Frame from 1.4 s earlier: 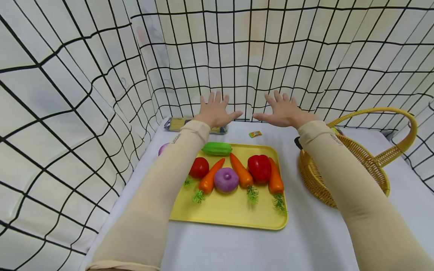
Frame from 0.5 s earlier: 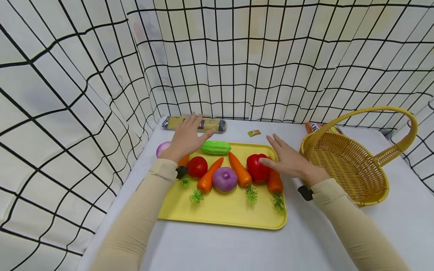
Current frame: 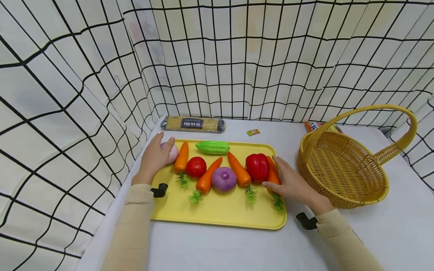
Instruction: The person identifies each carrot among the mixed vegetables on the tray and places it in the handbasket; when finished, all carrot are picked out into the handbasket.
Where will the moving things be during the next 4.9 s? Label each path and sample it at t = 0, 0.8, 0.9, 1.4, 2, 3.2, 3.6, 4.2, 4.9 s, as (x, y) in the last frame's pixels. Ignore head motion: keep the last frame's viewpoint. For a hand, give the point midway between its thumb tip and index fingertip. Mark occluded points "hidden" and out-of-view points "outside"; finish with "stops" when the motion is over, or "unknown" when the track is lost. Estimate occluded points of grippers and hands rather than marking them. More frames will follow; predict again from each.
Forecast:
orange carrot with green leaves: (273, 175) (273, 175) (273, 175) (273, 174) (274, 175) (284, 164) (283, 158) (313, 161) (353, 164)
left hand: (160, 135) (142, 156) (143, 158) (144, 159) (145, 158) (145, 159) (145, 159) (150, 161) (150, 163)
right hand: (259, 169) (263, 175) (263, 175) (264, 177) (264, 177) (278, 168) (282, 163) (320, 165) (360, 161)

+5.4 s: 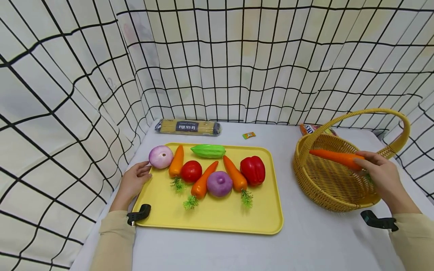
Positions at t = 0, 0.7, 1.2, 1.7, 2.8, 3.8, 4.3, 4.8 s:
orange carrot with green leaves: (340, 158) (336, 160) (335, 162) (323, 168) stops
right hand: (342, 156) (333, 159) (334, 162) (340, 157) (280, 165) (232, 176) (230, 177) (228, 181)

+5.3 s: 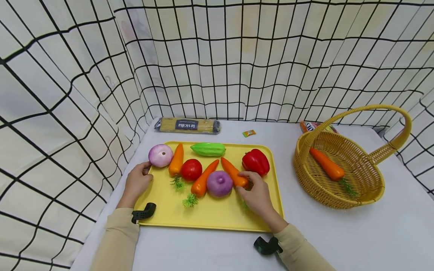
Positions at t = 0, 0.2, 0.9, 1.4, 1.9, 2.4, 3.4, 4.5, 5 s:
orange carrot with green leaves: (235, 174) (235, 174) (245, 165) (256, 162) (284, 165) (318, 170) (340, 165) (339, 160) (335, 165)
right hand: (229, 180) (231, 178) (245, 170) (259, 164) (291, 164) (326, 169) (342, 163) (339, 157) (340, 158)

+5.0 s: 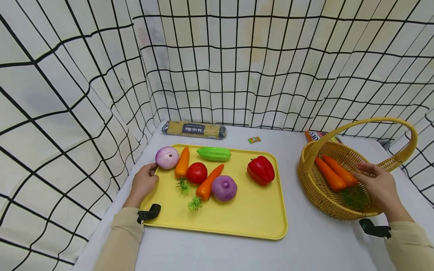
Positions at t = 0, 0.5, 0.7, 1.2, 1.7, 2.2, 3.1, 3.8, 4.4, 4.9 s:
dark purple onion: (224, 188) (224, 188) (224, 188) (224, 188) (224, 188) (224, 188) (231, 182) (234, 179) stops
right hand: (345, 167) (339, 160) (327, 161) (264, 172) (224, 181) (198, 187) (197, 186) (194, 188) (195, 194) (200, 200)

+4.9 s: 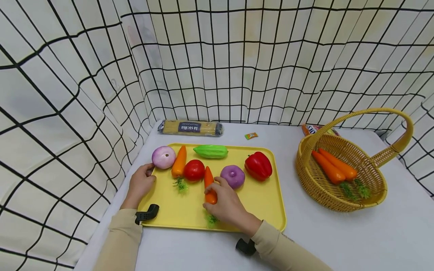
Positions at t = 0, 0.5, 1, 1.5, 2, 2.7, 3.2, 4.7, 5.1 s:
orange carrot with green leaves: (210, 187) (213, 183) (217, 176) (239, 167) (264, 164) (291, 161) (316, 159) (345, 161) (341, 162)
right hand: (197, 199) (203, 194) (215, 182) (241, 172) (269, 168) (297, 163) (322, 161) (349, 163) (339, 164)

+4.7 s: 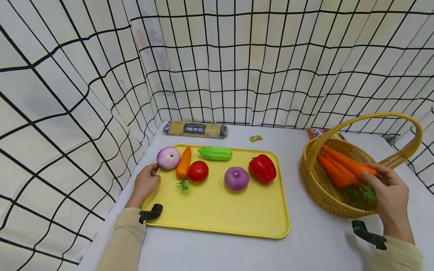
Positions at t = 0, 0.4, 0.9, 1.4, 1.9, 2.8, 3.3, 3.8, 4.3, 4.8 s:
orange carrot with green leaves: (351, 165) (347, 165) (336, 168) (330, 174) (326, 177) stops
right hand: (355, 167) (345, 168) (331, 166) (327, 170) (333, 166) (259, 179) (216, 183) (190, 166) (172, 158) (166, 161)

